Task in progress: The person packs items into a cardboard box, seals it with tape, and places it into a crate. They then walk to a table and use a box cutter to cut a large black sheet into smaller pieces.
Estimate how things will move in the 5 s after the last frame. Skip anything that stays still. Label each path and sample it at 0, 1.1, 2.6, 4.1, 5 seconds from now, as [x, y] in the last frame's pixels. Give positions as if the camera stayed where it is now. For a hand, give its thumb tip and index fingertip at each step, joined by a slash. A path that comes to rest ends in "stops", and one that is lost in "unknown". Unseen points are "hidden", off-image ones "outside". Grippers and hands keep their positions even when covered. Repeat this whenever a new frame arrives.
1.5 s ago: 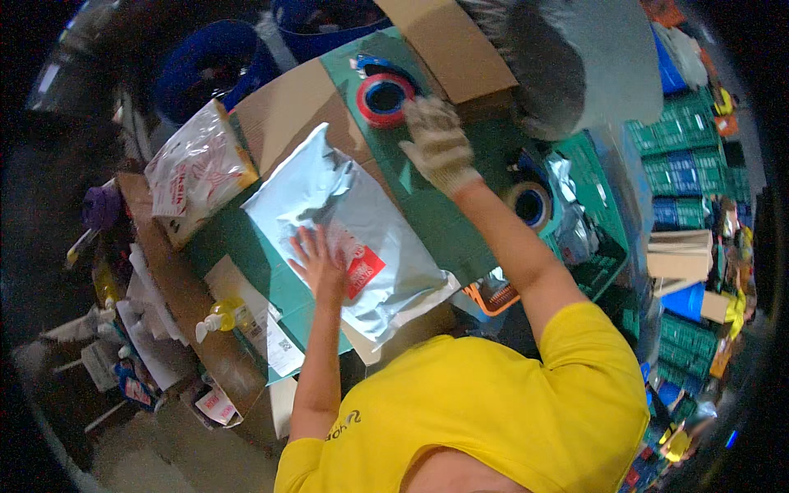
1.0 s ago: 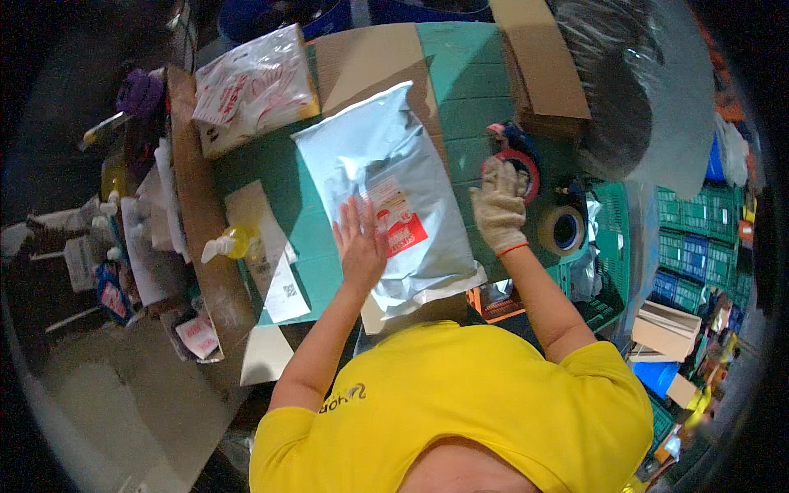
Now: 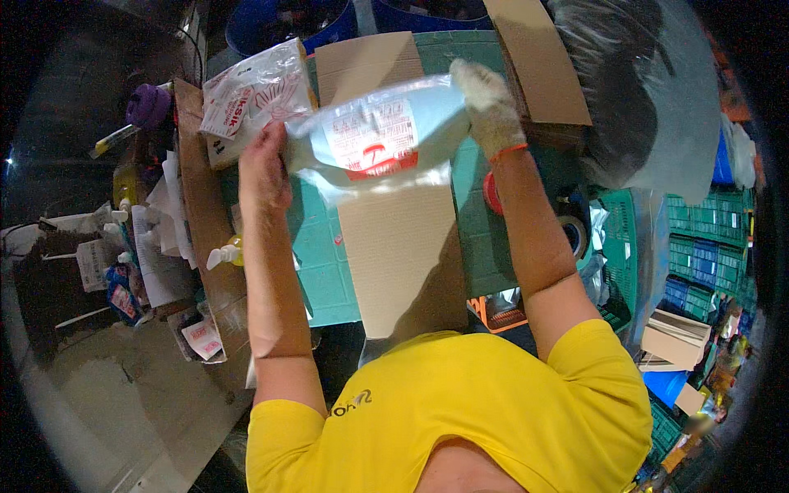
pale blue pouch with red label: hidden [575, 262] [575, 262] [590, 417] [483, 436]
left hand: [277, 121]/[286, 126] [357, 178]/[353, 156] [565, 260]/[568, 244] [633, 458]/[634, 443] [541, 435]/[533, 426]
right hand: [460, 69]/[456, 81] [476, 331]/[476, 330] [421, 408]/[409, 408] [508, 447]/[504, 433] [459, 487]/[463, 473]

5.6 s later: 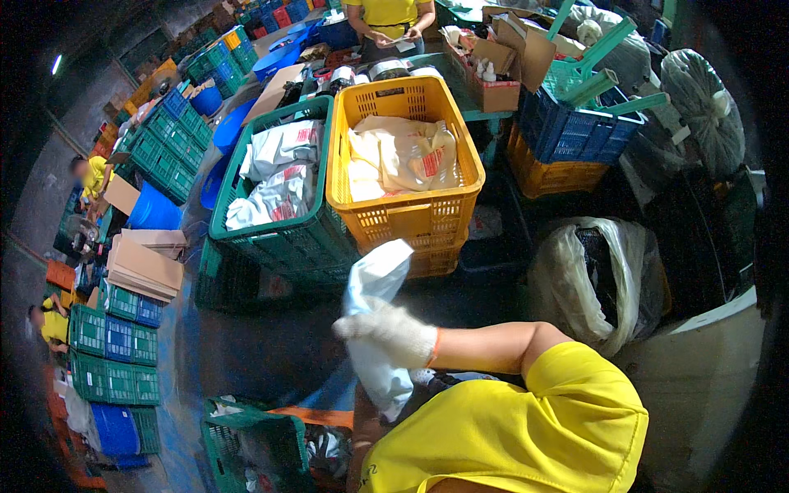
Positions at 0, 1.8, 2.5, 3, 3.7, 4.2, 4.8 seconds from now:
pale blue pouch with red label: [376, 327] outside outside outside outside outside outside
left hand: [346, 377]/[353, 382] outside outside outside outside outside outside
right hand: [348, 333]/[349, 318] outside outside outside outside outside outside

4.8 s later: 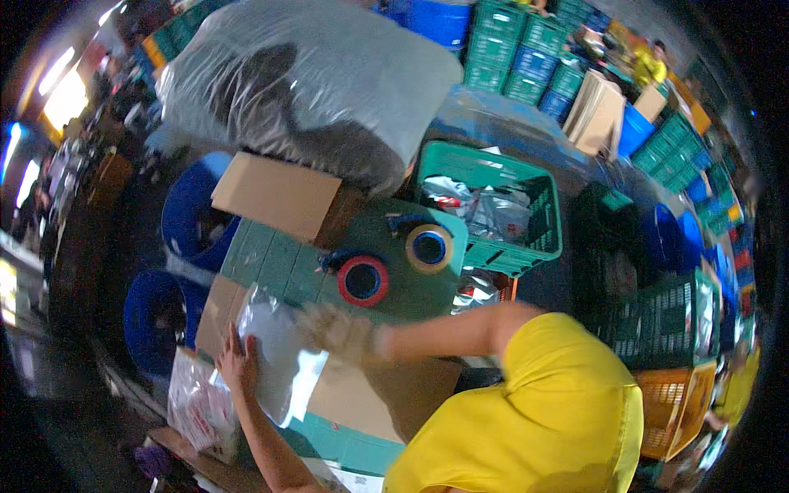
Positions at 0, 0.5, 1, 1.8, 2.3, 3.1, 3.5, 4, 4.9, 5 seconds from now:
pale blue pouch with red label: [256, 323] [255, 339] hidden hidden hidden hidden hidden hidden hidden hidden
pale blue pouch with red label: [281, 357] [283, 353] [328, 404] [333, 378] [332, 378] hidden hidden hidden hidden hidden
brown cardboard wrapping sheet: [357, 388] [367, 413] [373, 427] [349, 401] [332, 388] [362, 415] [363, 397] [369, 395] [379, 403] [381, 404]
left hand: [253, 334]/[232, 322] [246, 323]/[241, 316] [347, 393]/[352, 383] [282, 359]/[288, 351] [286, 366]/[282, 366] [348, 417]/[335, 402] [345, 426]/[333, 409] [336, 420]/[328, 399] [356, 436]/[344, 414] [369, 439]/[344, 410]
right hand: [316, 360]/[293, 326] [414, 403]/[416, 400] [367, 401]/[353, 391] [356, 408]/[349, 395] [347, 400]/[339, 385] [367, 404]/[358, 388] [331, 393]/[340, 382] [332, 398]/[339, 380] [432, 248]/[438, 225] [442, 245]/[449, 228]

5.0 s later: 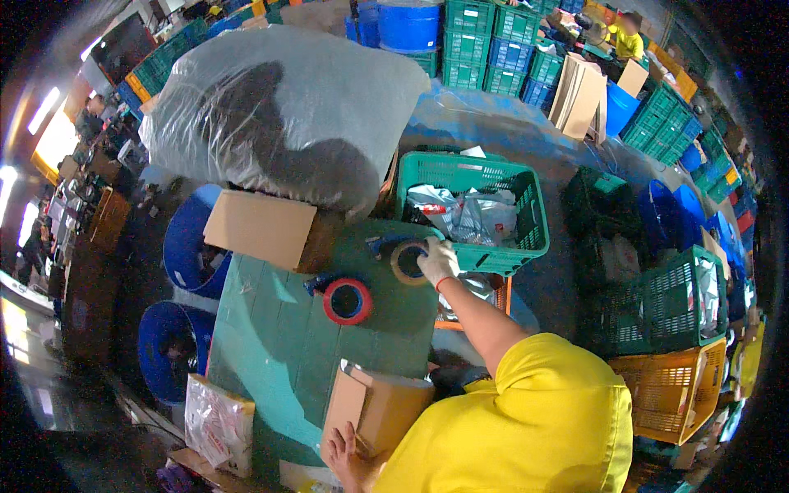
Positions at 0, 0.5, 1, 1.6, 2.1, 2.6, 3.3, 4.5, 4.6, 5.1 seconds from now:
brown cardboard wrapping sheet: [376, 413] [372, 423] [374, 431] [338, 395] [375, 435] [376, 444] [340, 392] [347, 414] [342, 411] [316, 401]
clear tan tape roll in blue dispenser: [411, 260] [388, 271] [317, 393] [420, 415] [289, 402] [311, 417] [433, 411] [384, 274] stops
left hand: [369, 446]/[343, 420] [404, 442]/[370, 416] [414, 432]/[388, 411] [300, 394]/[295, 387] [397, 443]/[364, 426] [383, 438]/[355, 431] [313, 411]/[293, 379] [321, 447]/[328, 432] [328, 446]/[332, 433] [359, 429]/[323, 432]
right hand: [424, 256]/[430, 238] [396, 238]/[387, 232] [291, 405]/[291, 379] [424, 422]/[419, 392] [280, 391]/[263, 363] [280, 424]/[286, 394] [435, 381]/[420, 361] [337, 373]/[332, 381] [316, 364]/[320, 377] [295, 334]/[289, 351]

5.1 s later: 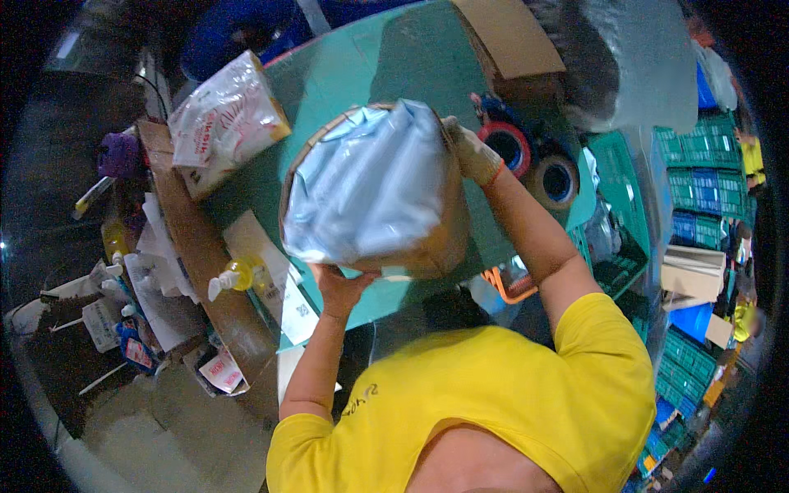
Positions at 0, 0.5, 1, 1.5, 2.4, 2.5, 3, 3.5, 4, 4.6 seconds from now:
brown cardboard wrapping sheet: [382, 203] [415, 248] [424, 238] [402, 239] [422, 238] [425, 243] [392, 188] [368, 138] [376, 166] [391, 243]
clear tan tape roll in blue dispenser: [554, 180] [552, 180] [627, 177] [384, 125] [494, 336] [539, 324] [568, 212] [579, 214] stops
left hand: [369, 263]/[333, 231] [414, 342]/[372, 301] [447, 311]/[445, 301] [450, 304]/[449, 293] [427, 300]/[425, 281] [442, 315]/[444, 291] [438, 225]/[445, 170] [307, 105]/[283, 84] [292, 188]/[334, 176] [316, 270]/[342, 251]
right hand: [439, 122]/[403, 127] [557, 175]/[568, 159] [619, 170]/[612, 147] [338, 91]/[357, 69] [495, 322]/[510, 294] [555, 291]/[563, 269] [585, 202]/[596, 196] [414, 121]/[405, 108] [453, 141]/[420, 123] [528, 197]/[532, 188]

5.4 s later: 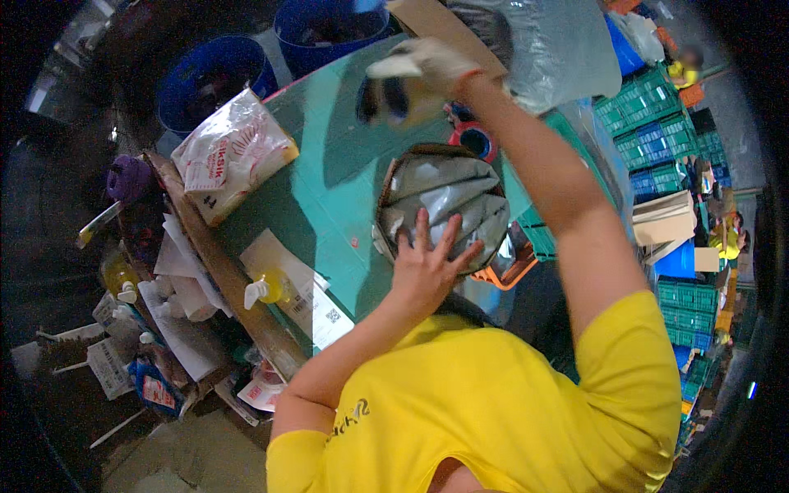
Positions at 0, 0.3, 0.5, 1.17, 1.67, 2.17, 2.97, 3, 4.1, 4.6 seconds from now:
brown cardboard wrapping sheet: [440, 210] [441, 210] [437, 204] [425, 202] [417, 204] stops
clear tan tape roll in blue dispenser: [401, 99] [377, 130] [554, 203] [530, 278] [524, 148] stops
left hand: [458, 269]/[480, 242] [460, 264]/[472, 240] [458, 266]/[466, 231] [445, 266]/[451, 225] [512, 292]/[508, 275] [461, 344]/[450, 337] [392, 320]/[391, 318] [393, 319]/[391, 317] [404, 329]/[400, 328] [425, 344]/[423, 341]
right hand: [387, 85]/[387, 72] [339, 134]/[343, 115] [543, 250]/[539, 184] [521, 254]/[520, 237] [541, 146]/[542, 138] [458, 233]/[453, 232] [375, 225]/[365, 207] [376, 225]/[366, 207] [377, 177]/[369, 163] [442, 239]/[439, 229]

